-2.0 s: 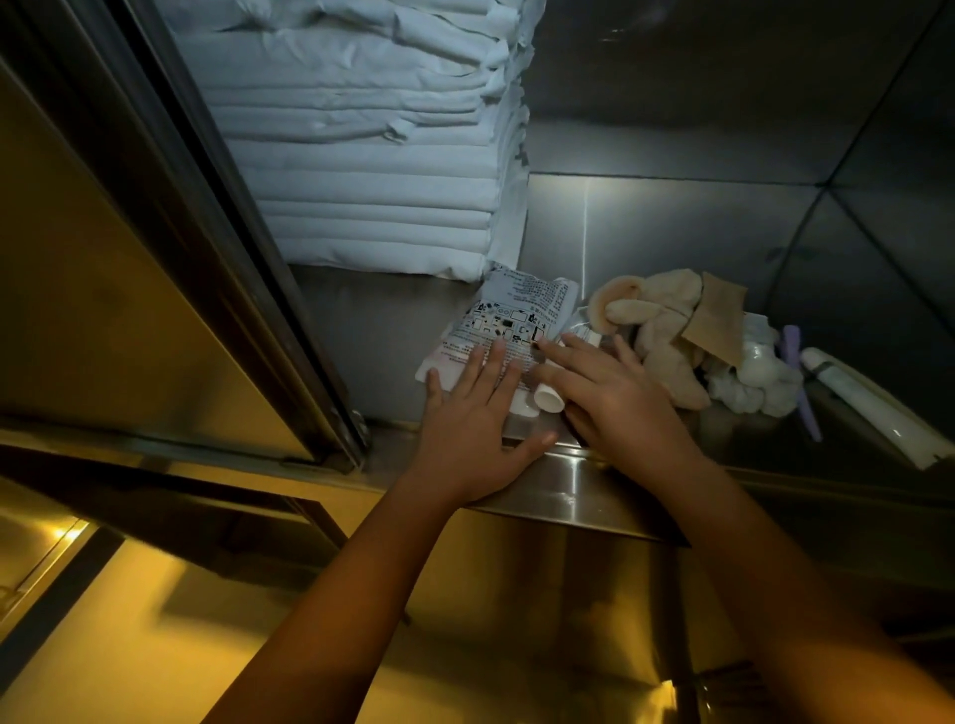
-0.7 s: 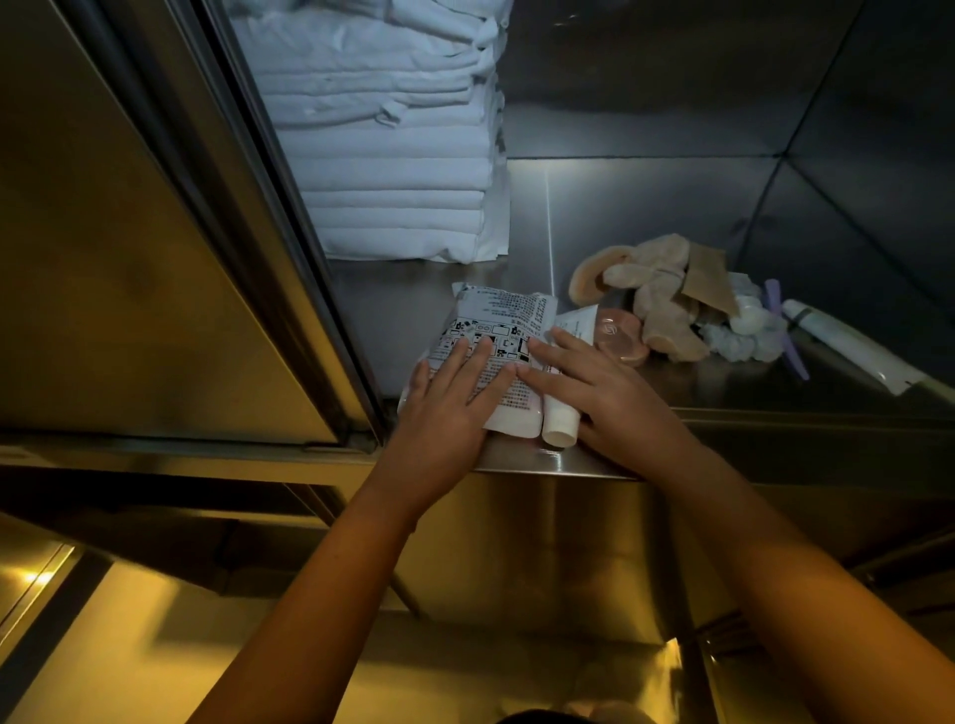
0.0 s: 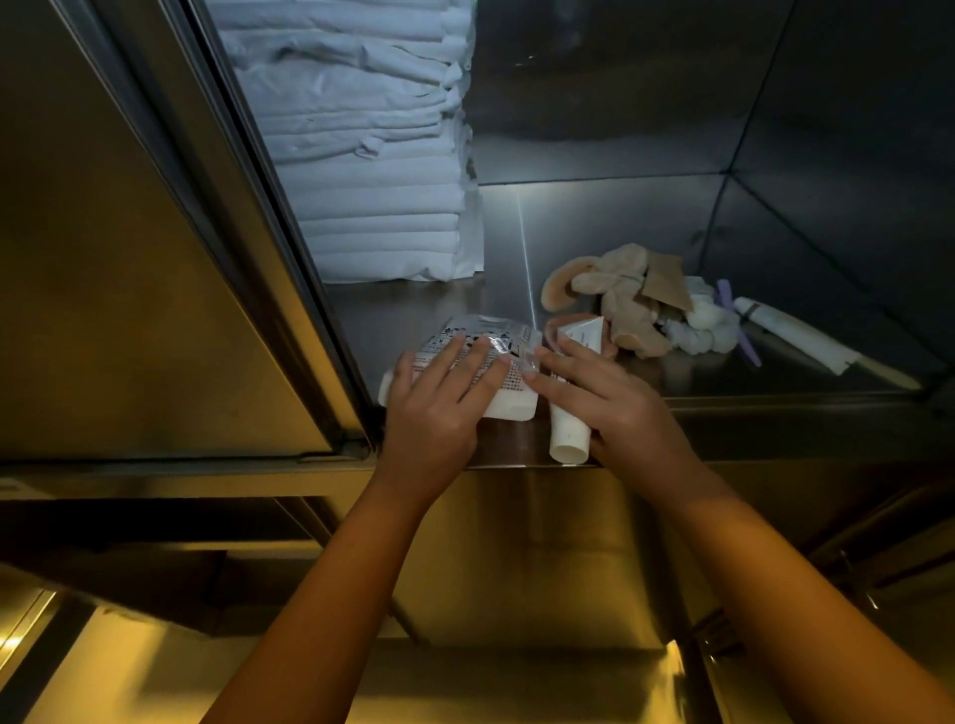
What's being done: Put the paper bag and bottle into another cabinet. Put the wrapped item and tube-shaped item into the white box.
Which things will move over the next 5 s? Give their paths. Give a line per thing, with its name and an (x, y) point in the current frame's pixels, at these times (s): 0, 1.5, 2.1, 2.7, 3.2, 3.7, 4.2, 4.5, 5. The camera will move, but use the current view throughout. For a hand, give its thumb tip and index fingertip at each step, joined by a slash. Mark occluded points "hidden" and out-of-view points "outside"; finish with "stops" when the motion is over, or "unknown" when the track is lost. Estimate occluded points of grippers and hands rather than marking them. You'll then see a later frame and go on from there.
right hand: (552, 430)/(529, 370) outside unknown

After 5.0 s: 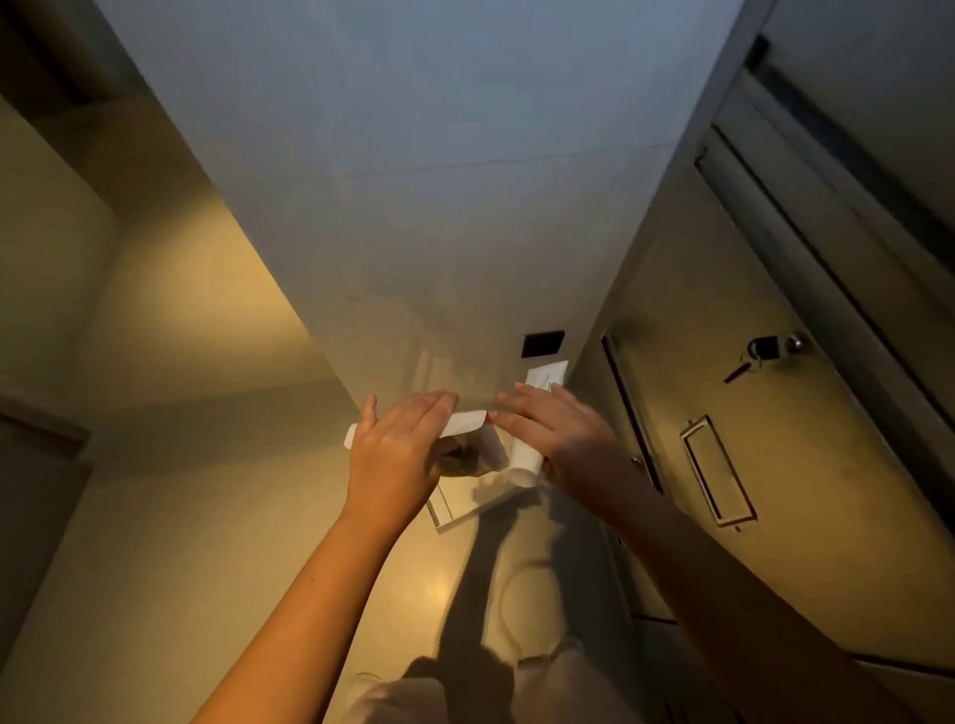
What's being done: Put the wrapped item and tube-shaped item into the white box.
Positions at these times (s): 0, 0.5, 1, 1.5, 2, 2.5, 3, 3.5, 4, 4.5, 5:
white printed plastic pouch: (463, 439) (448, 437) (458, 463) (466, 455) (462, 477) (442, 469) stops
white tube with red mark: (534, 425) (480, 463) (466, 487) (472, 481) (473, 487) (465, 506) stops
open white box: (475, 490) (475, 490) (475, 490) (475, 490) (475, 490) (475, 490) (469, 474) (458, 469) (452, 461) (453, 462) (438, 456)
left hand: (426, 443)/(447, 398) (426, 446)/(442, 424) (436, 474)/(450, 456) (454, 467)/(459, 445) (466, 491)/(460, 468) (465, 492)/(456, 468) (474, 507)/(465, 478) (451, 498)/(439, 464) (442, 486)/(432, 455) (444, 490)/(440, 463) (422, 474)/(418, 446)
right hand: (516, 457)/(496, 409) (490, 463)/(477, 438) (484, 474)/(472, 462) (487, 474)/(473, 462) (490, 478)/(477, 467) (483, 470)/(469, 457) (491, 502)/(482, 481) (472, 492)/(468, 461) (462, 485)/(462, 452) (460, 489)/(458, 459) (437, 474)/(433, 446)

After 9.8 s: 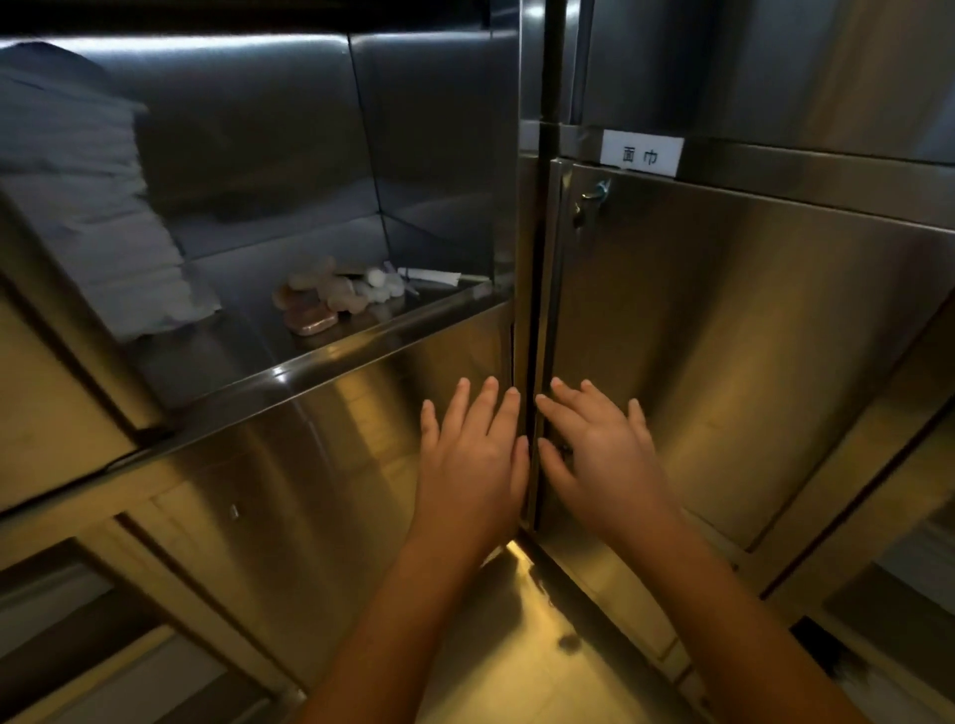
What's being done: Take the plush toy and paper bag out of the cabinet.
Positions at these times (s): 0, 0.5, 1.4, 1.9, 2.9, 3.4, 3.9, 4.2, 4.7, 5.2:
beige plush toy: (325, 288) (325, 288) (325, 288) (314, 285) (324, 305) (325, 322) (323, 324) (322, 323) (314, 317) (306, 299)
long brown paper bag: (351, 270) (351, 270) (351, 270) (349, 268) (368, 274) (368, 291) (374, 304) (373, 300) (376, 289) (373, 277)
left hand: (524, 426)/(514, 369) (439, 357)/(427, 321) (340, 282)/(326, 250) (345, 291)/(326, 266) (370, 315)/(351, 275) (363, 345)/(347, 299) (353, 334)/(344, 300) (353, 345)/(344, 291) (346, 329)/(344, 303) (329, 314)/(341, 280)
right hand: (533, 434)/(531, 382) (451, 353)/(443, 317) (354, 285)/(347, 252) (354, 287)/(339, 264) (382, 290)/(367, 269) (376, 312)/(365, 296) (371, 317)/(352, 293) (369, 310)/(353, 288) (371, 301)/(356, 274) (365, 283)/(355, 265)

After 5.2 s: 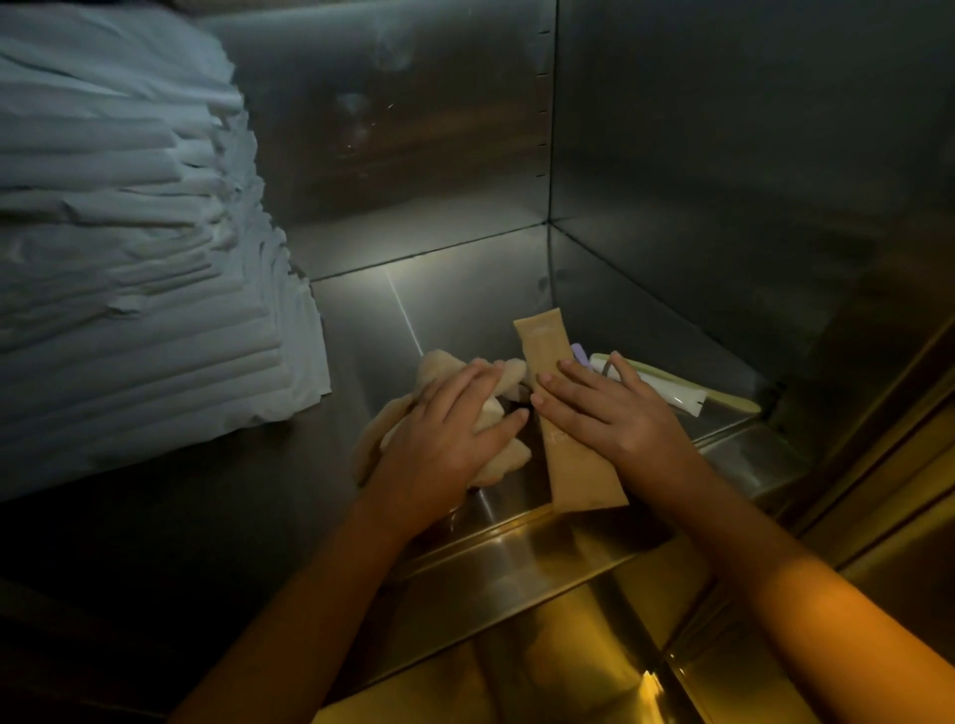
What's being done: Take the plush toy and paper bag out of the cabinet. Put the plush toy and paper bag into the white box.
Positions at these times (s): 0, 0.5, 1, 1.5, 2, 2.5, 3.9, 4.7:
beige plush toy: (448, 418) (452, 396) (465, 550) outside hidden hidden hidden hidden
long brown paper bag: (567, 412) (591, 393) (592, 482) outside hidden hidden hidden hidden
left hand: (483, 465)/(511, 409) (483, 422)/(546, 369) (520, 548)/(555, 478) outside unknown
right hand: (557, 437)/(542, 392) (589, 424)/(568, 376) (589, 499)/(560, 470) outside unknown

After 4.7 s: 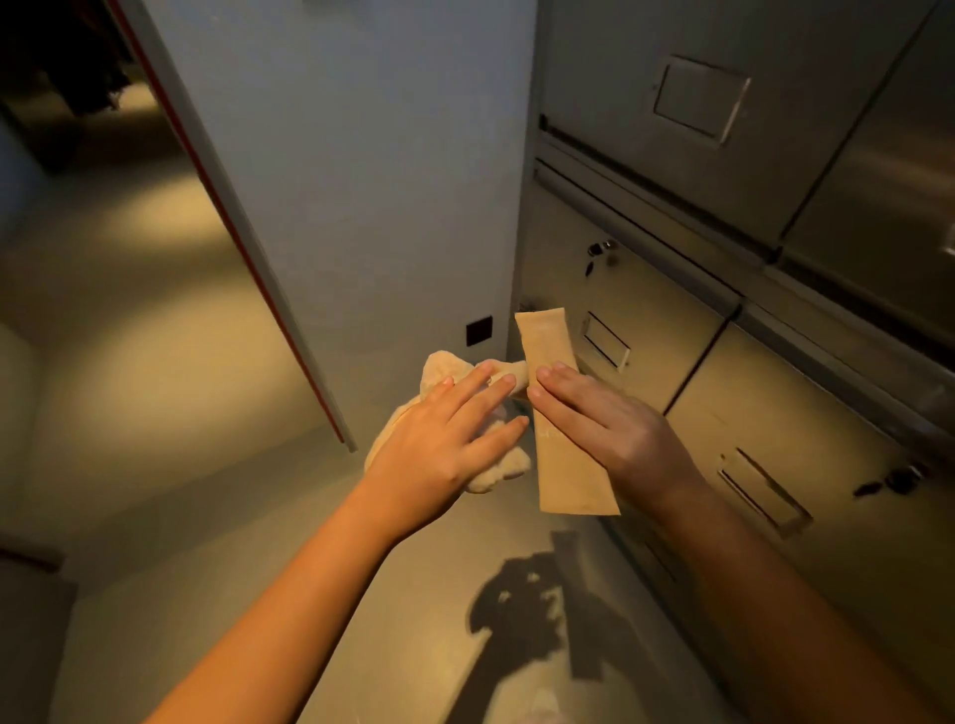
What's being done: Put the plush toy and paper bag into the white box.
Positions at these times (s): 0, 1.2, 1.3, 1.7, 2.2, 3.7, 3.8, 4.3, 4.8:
beige plush toy: (454, 422) (389, 287) (393, 294) (407, 364) (418, 429) (429, 448) (429, 448) (429, 448) hidden
long brown paper bag: (563, 413) (444, 281) (445, 288) (451, 352) (448, 416) (442, 454) stops
left hand: (479, 455)/(511, 414) (409, 286)/(421, 269) (412, 290)/(423, 278) (420, 363)/(430, 353) (428, 429)/(432, 423) (421, 461)/(411, 445) (421, 459)/(411, 445) (426, 443)/(420, 432) (428, 428)/(418, 418)
right hand: (560, 432)/(541, 386) (445, 287)/(429, 265) (447, 296)/(430, 274) (453, 361)/(437, 343) (450, 419)/(439, 412) (451, 451)/(434, 442) (451, 450)/(436, 441) (443, 439)/(434, 426) (438, 426)/(432, 412)

